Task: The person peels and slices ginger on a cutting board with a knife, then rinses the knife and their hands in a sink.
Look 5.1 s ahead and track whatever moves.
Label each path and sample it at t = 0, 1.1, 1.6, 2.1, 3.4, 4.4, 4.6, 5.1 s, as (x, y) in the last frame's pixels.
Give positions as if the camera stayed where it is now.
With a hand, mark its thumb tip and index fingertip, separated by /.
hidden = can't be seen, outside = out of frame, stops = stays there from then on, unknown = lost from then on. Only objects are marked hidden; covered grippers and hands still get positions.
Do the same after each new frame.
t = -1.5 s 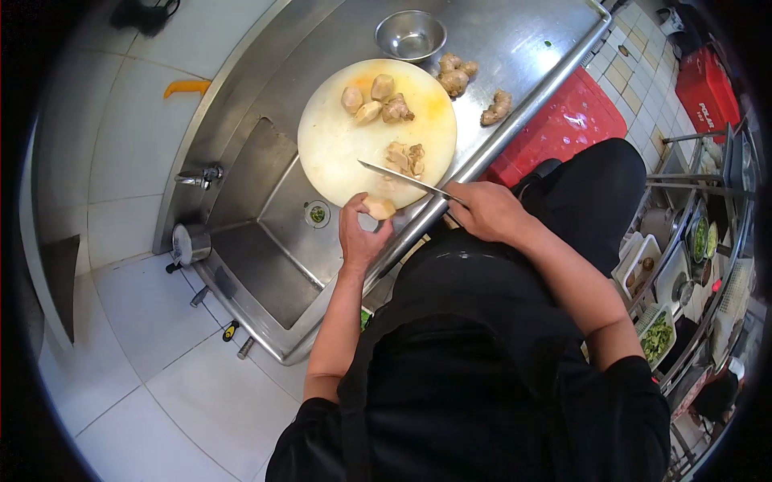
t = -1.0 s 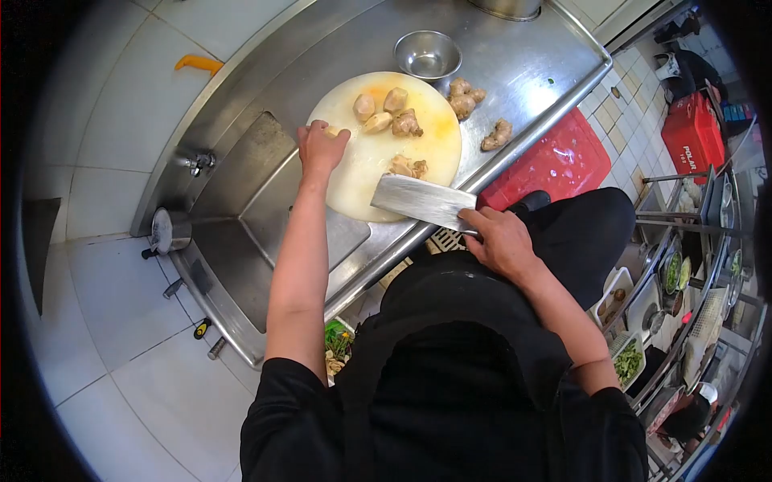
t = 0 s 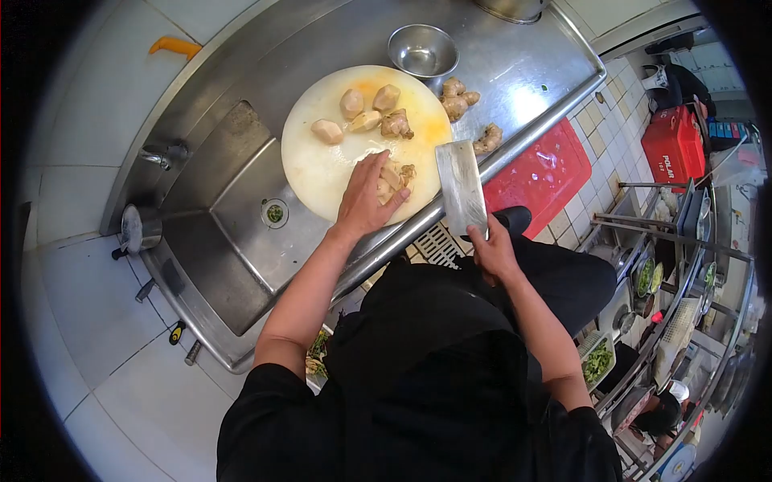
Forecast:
steel cleaver with wooden handle: (462, 190) (395, 221) (315, 362) (426, 147) (448, 159) (435, 179) stops
stubby ginger chunk: (396, 124) (396, 124) (396, 124) hidden (389, 163) (386, 181) stops
pile of ginger peels: (396, 180) (363, 163) (314, 366) (314, 366) hidden hidden hidden hidden
left hand: (408, 190)/(386, 154) (379, 180)/(360, 159) (269, 377)/(256, 382) (249, 376)/(242, 385) (402, 177)/(384, 158) (403, 184)/(383, 172) stops
right hand: (470, 229)/(471, 224) (398, 236)/(400, 226) (343, 349)/(339, 331) (463, 180)/(456, 176) (486, 197)/(484, 188) (485, 218)/(481, 205) stops

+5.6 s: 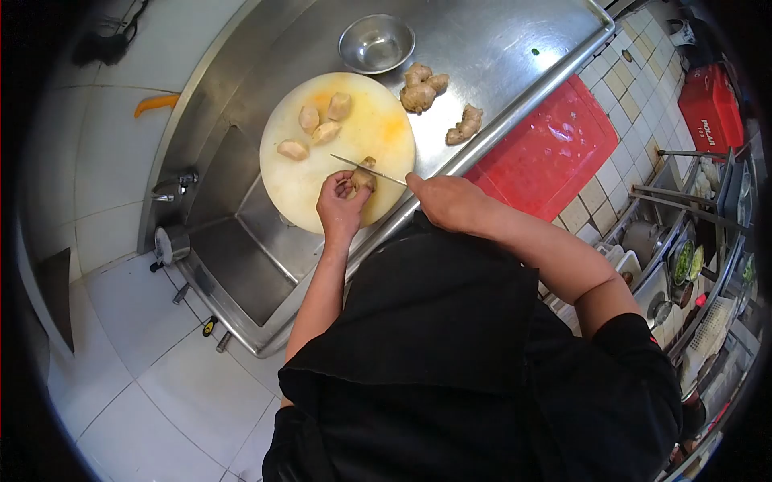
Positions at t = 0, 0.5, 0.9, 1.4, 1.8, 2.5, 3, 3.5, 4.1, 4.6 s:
steel cleaver with wooden handle: (370, 170) (378, 175) (374, 193) (363, 184) (381, 184) (368, 209) (363, 208) (345, 199) (363, 203) (361, 208)
stubby ginger chunk: (362, 180) (362, 182) (354, 194) (359, 197) (352, 204) (343, 217) stops
left hand: (367, 186)/(352, 175) (367, 189)/(352, 177) (368, 197)/(352, 189) (368, 198)/(355, 188) (352, 214)/(351, 198) (359, 215)/(348, 206) (357, 212)/(344, 202) (360, 214)/(350, 203) (354, 217)/(343, 210) (358, 211)/(345, 204)
right hand: (430, 199)/(424, 188) (441, 206)/(437, 195) (445, 220)/(435, 207) (426, 210)/(417, 198) (438, 208)/(435, 200) (435, 230)/(431, 217) (429, 229)/(424, 220) (407, 220)/(399, 208) (429, 222)/(426, 213) (428, 228)/(419, 216)

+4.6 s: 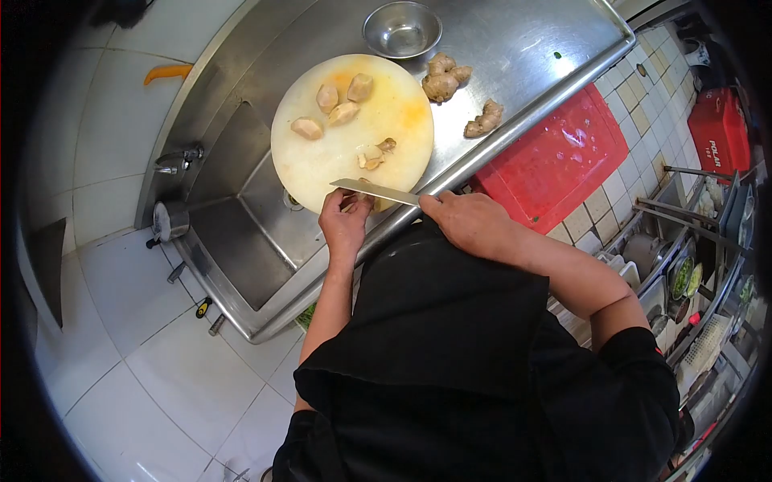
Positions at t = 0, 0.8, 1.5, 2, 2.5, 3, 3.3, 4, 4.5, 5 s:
steel cleaver with wooden handle: (376, 192) (383, 189) (389, 172) (386, 191) (383, 208) (386, 202) (387, 197) (378, 179) (391, 176) (390, 195)
stubby ginger chunk: (361, 199) (367, 202) (364, 194) (361, 198) (357, 218) (361, 208) (362, 204) (364, 194) (365, 194) (363, 203)
left hand: (371, 197)/(358, 189) (373, 205)/(365, 191) (369, 202)/(361, 185) (369, 214)/(360, 201) (373, 209)/(357, 196) (376, 201)/(360, 188) stops
right hand: (444, 218)/(436, 205) (450, 213)/(444, 201) (443, 198)/(439, 187) (446, 211)/(439, 200) (451, 230)/(444, 216) (454, 227)/(445, 213) (455, 228)/(445, 211) (444, 207)/(434, 192) (440, 200)/(434, 190) (459, 223)/(451, 211)

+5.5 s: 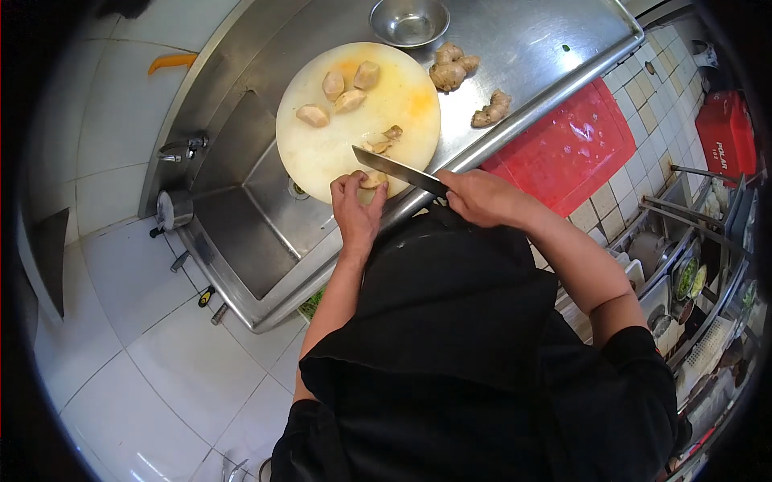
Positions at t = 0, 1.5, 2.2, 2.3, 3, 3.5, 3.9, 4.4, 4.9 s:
steel cleaver with wooden handle: (401, 172) (381, 184) (385, 173) (386, 180) (393, 169) (384, 186) (370, 182) (392, 157) (392, 178)
stubby ginger chunk: (373, 181) (362, 197) (368, 188) (369, 188) (366, 190) (366, 191) (365, 190) (352, 179) (368, 184)
left hand: (385, 186)/(366, 176) (378, 191)/(361, 176) (378, 197)/(363, 180) (378, 196)/(362, 179) (374, 202)/(356, 191) (374, 201)/(356, 188) (374, 201)/(356, 191) (367, 178)/(347, 174) (367, 186)/(353, 178)
right hand: (453, 197)/(448, 186) (447, 203)/(439, 192) (453, 201)/(439, 184) (455, 205)/(442, 187) (442, 193)/(439, 183) (451, 206)/(441, 193) (438, 202)/(425, 189) (440, 184)/(442, 172) (444, 197)/(444, 188)

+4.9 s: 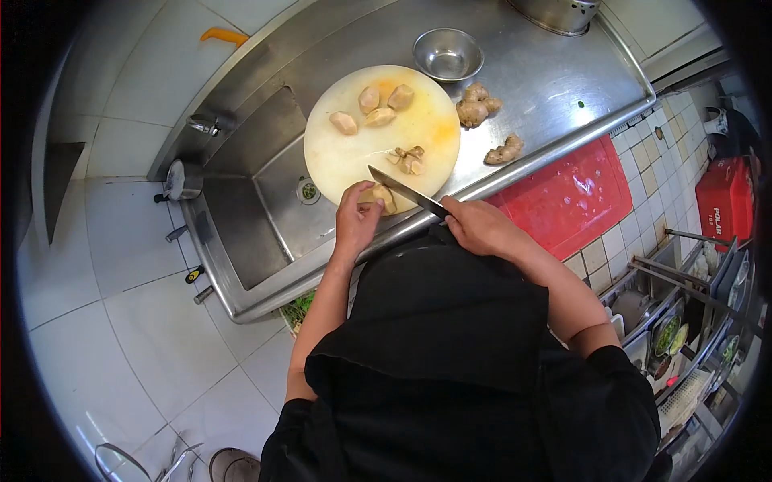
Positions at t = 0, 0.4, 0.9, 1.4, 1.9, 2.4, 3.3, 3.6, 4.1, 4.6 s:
steel cleaver with wooden handle: (408, 193) (404, 190) (405, 194) (401, 190) (406, 185) (402, 194) (401, 186) (408, 185) (408, 194) (391, 190)
right hand: (451, 219)/(453, 211) (458, 221)/(456, 212) (460, 227)/(459, 218) (453, 225)/(450, 212) (446, 212)/(445, 201) (460, 227)/(455, 214) (450, 215)/(445, 202) (442, 208)/(437, 200) (456, 223)/(452, 212) (447, 218)/(438, 207)

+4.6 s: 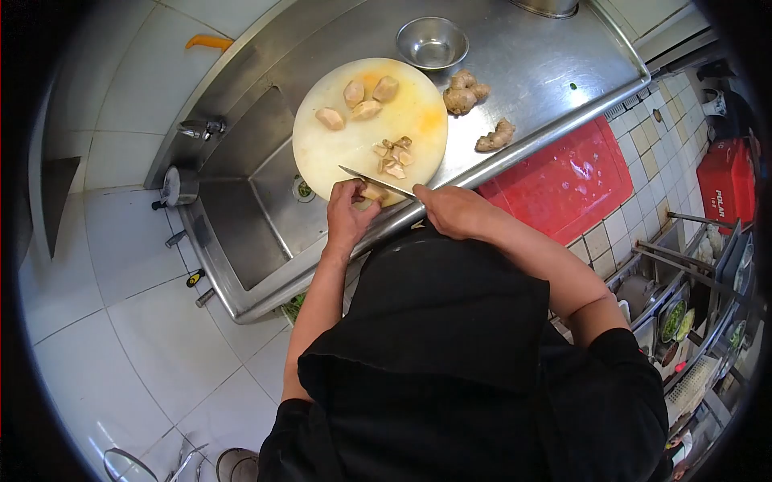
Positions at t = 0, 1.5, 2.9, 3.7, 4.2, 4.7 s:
steel cleaver with wooden handle: (379, 183) (426, 192) (305, 305) (569, 102) (597, 197) (535, 160)
stubby ginger chunk: (373, 193) (336, 144) stops
long curved unpeeled ginger root: (496, 137) (496, 137) (496, 137) (496, 137) (503, 130) (426, 156)
pile of ginger peels: (393, 157) (388, 157) (284, 370) hidden hidden hidden
left hand: (380, 200)/(365, 187) (385, 164)/(366, 147) (262, 313)/(251, 311) (316, 163)/(300, 151) (503, 147)/(496, 123) (426, 176)/(415, 146)
right hand: (437, 208)/(428, 198) (481, 219)/(472, 196) (322, 300)/(323, 286) (570, 142)/(567, 142) (584, 230)/(581, 227) (547, 199)/(545, 201)

